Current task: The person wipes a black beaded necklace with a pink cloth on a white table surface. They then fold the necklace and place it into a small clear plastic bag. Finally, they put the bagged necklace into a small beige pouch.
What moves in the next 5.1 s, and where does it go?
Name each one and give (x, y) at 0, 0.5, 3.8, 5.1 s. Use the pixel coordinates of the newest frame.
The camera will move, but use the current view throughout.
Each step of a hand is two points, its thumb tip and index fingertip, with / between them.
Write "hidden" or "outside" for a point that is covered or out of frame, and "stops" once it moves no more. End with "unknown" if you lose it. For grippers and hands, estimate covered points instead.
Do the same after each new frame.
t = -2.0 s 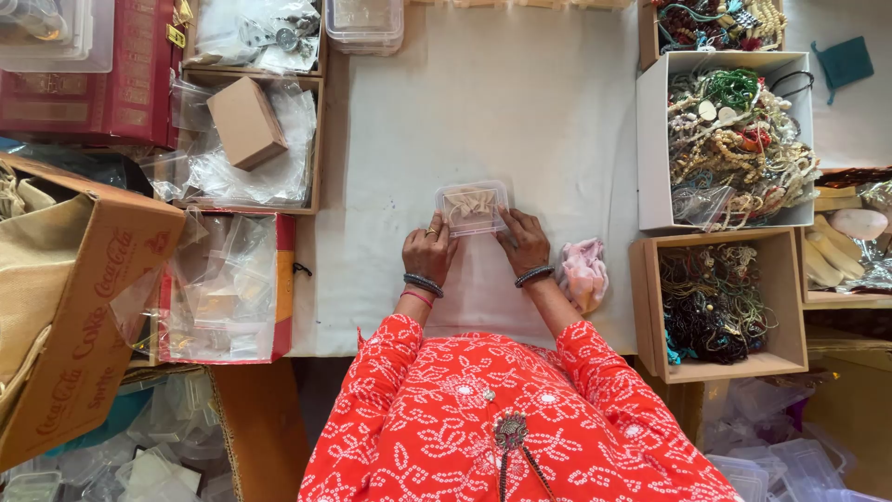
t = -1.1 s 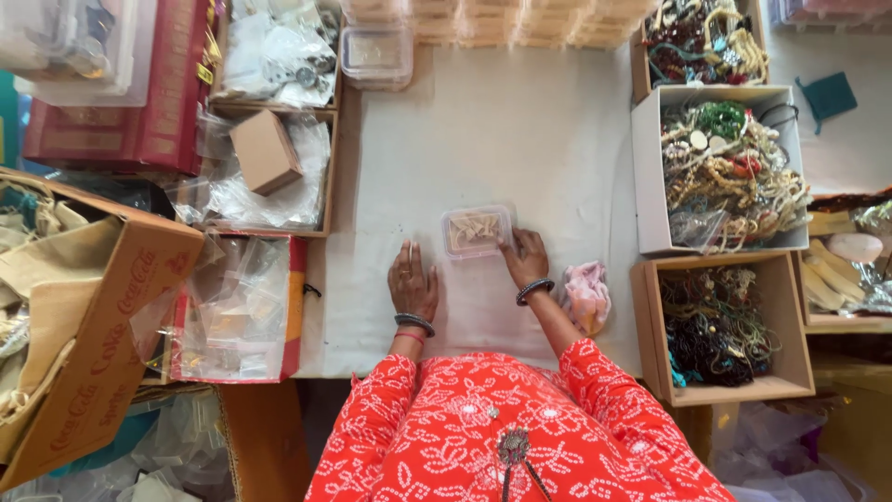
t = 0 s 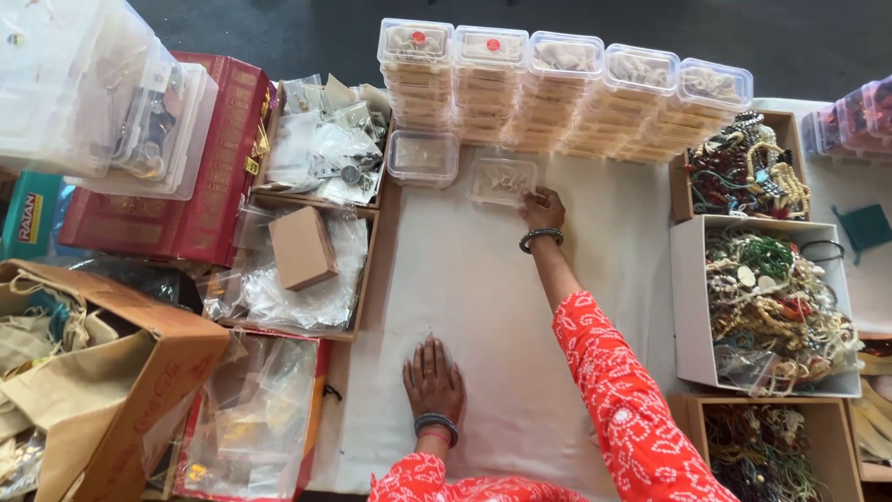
small clear plastic box with beige jewelry: (502, 181) (486, 165) (503, 188) (503, 188)
left hand: (452, 367)/(435, 340) (451, 365)/(434, 338) outside (474, 385)/(481, 386)
right hand: (524, 189)/(533, 188) (511, 177)/(521, 174) (622, 437)/(640, 415) (796, 483)/(797, 477)

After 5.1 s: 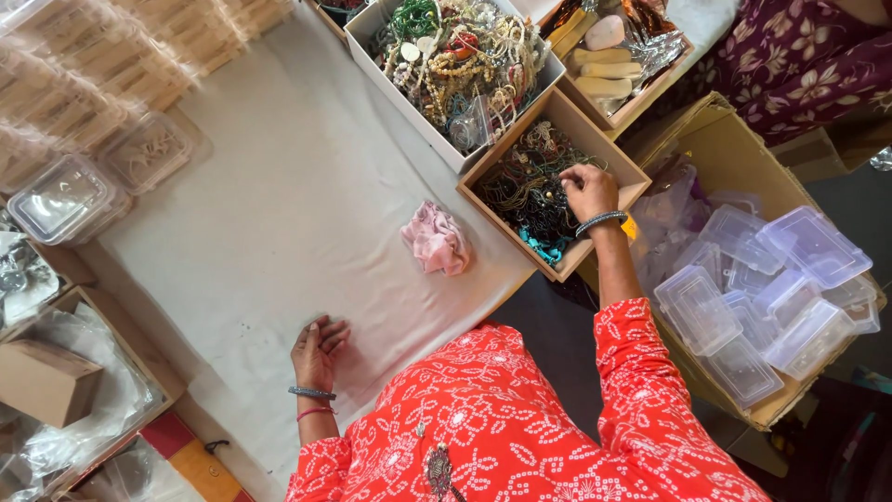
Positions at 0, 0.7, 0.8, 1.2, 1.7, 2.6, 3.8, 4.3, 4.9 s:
tangle of thin golden bead strands: (538, 151) (532, 158) (535, 159) (565, 158) (568, 158) (544, 150) stops
right hand: (563, 180)/(561, 175) (541, 182)/(543, 178) (554, 168)/(556, 165) (605, 133)/(604, 133) (603, 134)/(588, 125) (562, 202)/(562, 194) (607, 175)/(605, 168) (548, 213)/(543, 201) (506, 199)/(519, 192)

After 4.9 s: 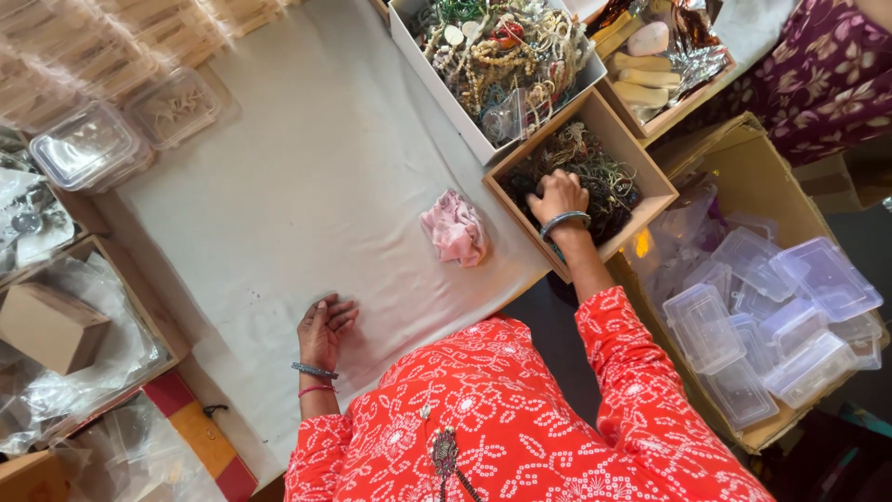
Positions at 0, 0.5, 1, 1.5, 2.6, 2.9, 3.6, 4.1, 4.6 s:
pink cloth: (454, 229) (454, 229) (454, 229) (454, 229) (454, 229) (454, 229) (445, 229) (439, 230) (324, 300)
black beaded necklace: hidden (595, 189) (654, 173) (603, 200) (612, 164) (609, 143) (321, 262) (319, 257) (333, 241)
left hand: (320, 302)/(334, 297) (321, 302)/(335, 296) (321, 302)/(336, 297) (323, 301)/(336, 296) (320, 302)/(334, 297) (319, 302)/(333, 296) (317, 306)/(329, 300) (338, 320)/(313, 304) (360, 322)/(354, 304)
right hand: (529, 198)/(542, 193) (626, 162)/(630, 163) (746, 131)/(752, 133) (626, 175)/(624, 166) (656, 140)/(656, 126) (656, 126)/(655, 104) (364, 281)/(338, 263) (442, 256)/(434, 227) (348, 297)/(319, 300)

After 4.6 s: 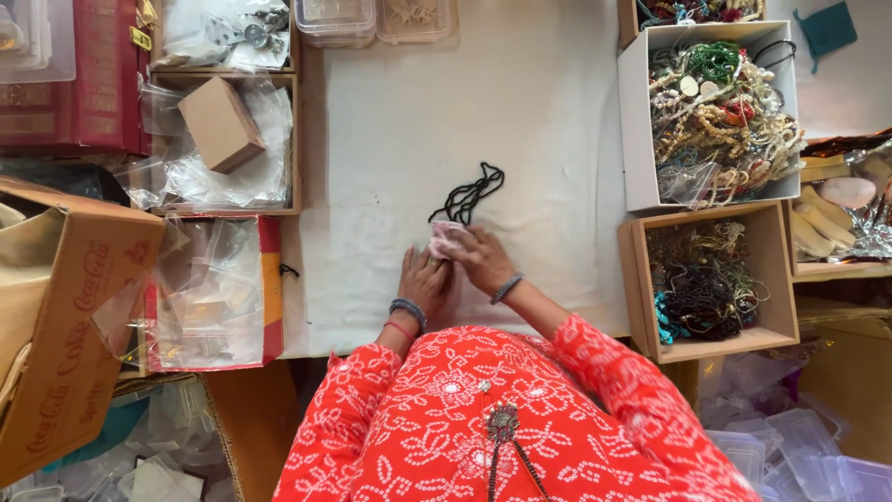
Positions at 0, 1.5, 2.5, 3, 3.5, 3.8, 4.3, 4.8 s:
pink cloth: (446, 238) (467, 198) (483, 191) (558, 170) (561, 202) stops
black beaded necklace: (470, 195) (454, 223) (467, 221) (479, 211) (484, 209) (489, 204) (543, 142) (474, 200)
left hand: (449, 276)/(453, 258) (436, 275)/(430, 256) (435, 273)/(431, 253) (433, 273)/(429, 254) (436, 253)/(433, 243) (448, 233)/(438, 228) (553, 146)/(567, 117) (444, 285)/(454, 258)
right hand: (465, 247)/(444, 235) (488, 205)/(469, 190) (488, 205)/(480, 188) (561, 191)/(557, 165) (562, 224)/(564, 199) stops

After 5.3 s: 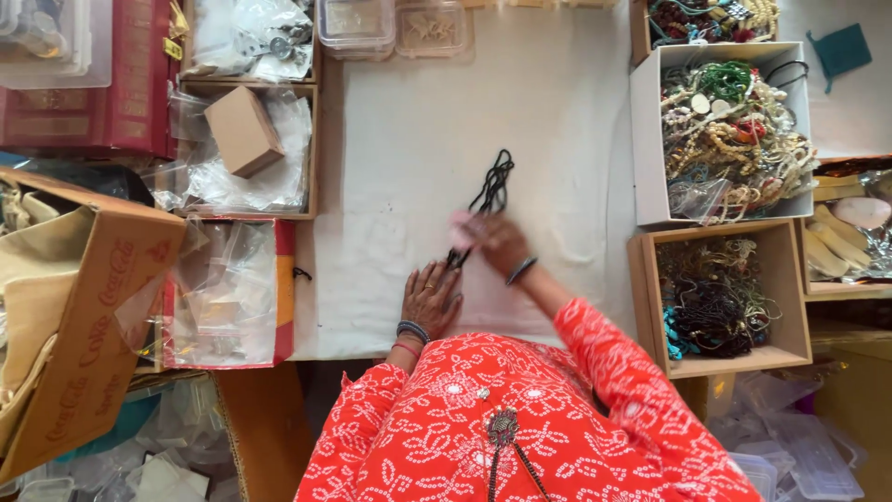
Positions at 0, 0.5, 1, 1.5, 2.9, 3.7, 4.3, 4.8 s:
pink cloth: (464, 229) (458, 233) (515, 169) (535, 150) (534, 165) (563, 191) (572, 201) (574, 204)
black beaded necklace: (489, 195) (495, 192) (480, 219) (485, 216) (486, 217) (489, 216) (512, 221) (569, 250)
left hand: (459, 296)/(455, 268) (472, 286)/(464, 252) (456, 283)/(452, 257) (454, 281)/(450, 257) (453, 279)/(451, 255) (449, 273)/(446, 262) (509, 212)/(502, 216) (564, 238)/(557, 245)
right hand: (480, 233)/(463, 219) (487, 239)/(468, 218) (514, 192)/(508, 170) (540, 168)/(535, 147) (537, 188)/(532, 167) (568, 214)/(567, 188) (574, 224)/(578, 199) (577, 225)/(578, 201)

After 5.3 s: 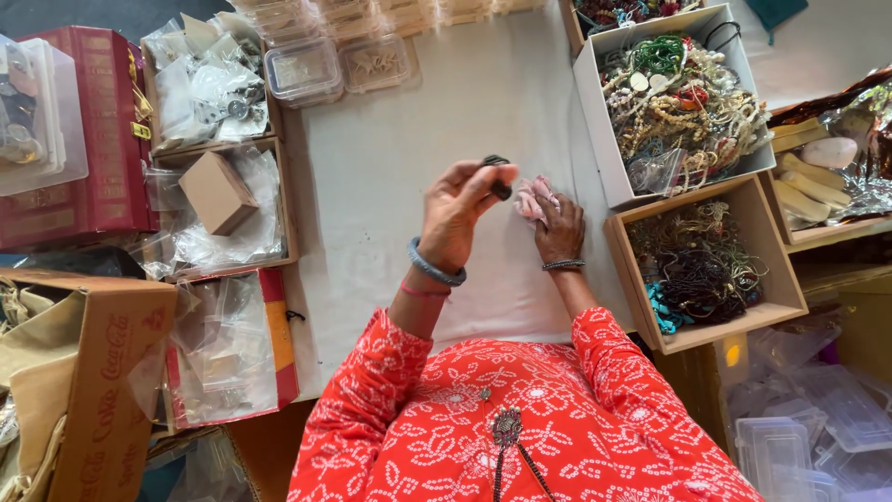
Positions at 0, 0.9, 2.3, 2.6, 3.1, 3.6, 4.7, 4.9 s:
pink cloth: (534, 199) (419, 267) (424, 263) (495, 176) (439, 241) (431, 257) (530, 212) (533, 212)
black beaded necklace: (498, 177) (458, 207) (470, 213) (458, 230) (474, 209) (475, 212) (485, 203) (492, 205)
left hand: (489, 177)/(499, 174) (441, 302)/(435, 278) (434, 301)/(431, 279) (434, 302)/(430, 277) (435, 301)/(431, 278) (435, 301)/(432, 283) (480, 231)/(466, 207) (494, 218)/(486, 199)
right hand: (541, 219)/(537, 196) (445, 266)/(428, 255) (449, 260)/(431, 251) (508, 192)/(499, 171) (453, 247)/(439, 235) (457, 260)/(443, 244) (537, 228)/(537, 212) (538, 228)/(539, 212)

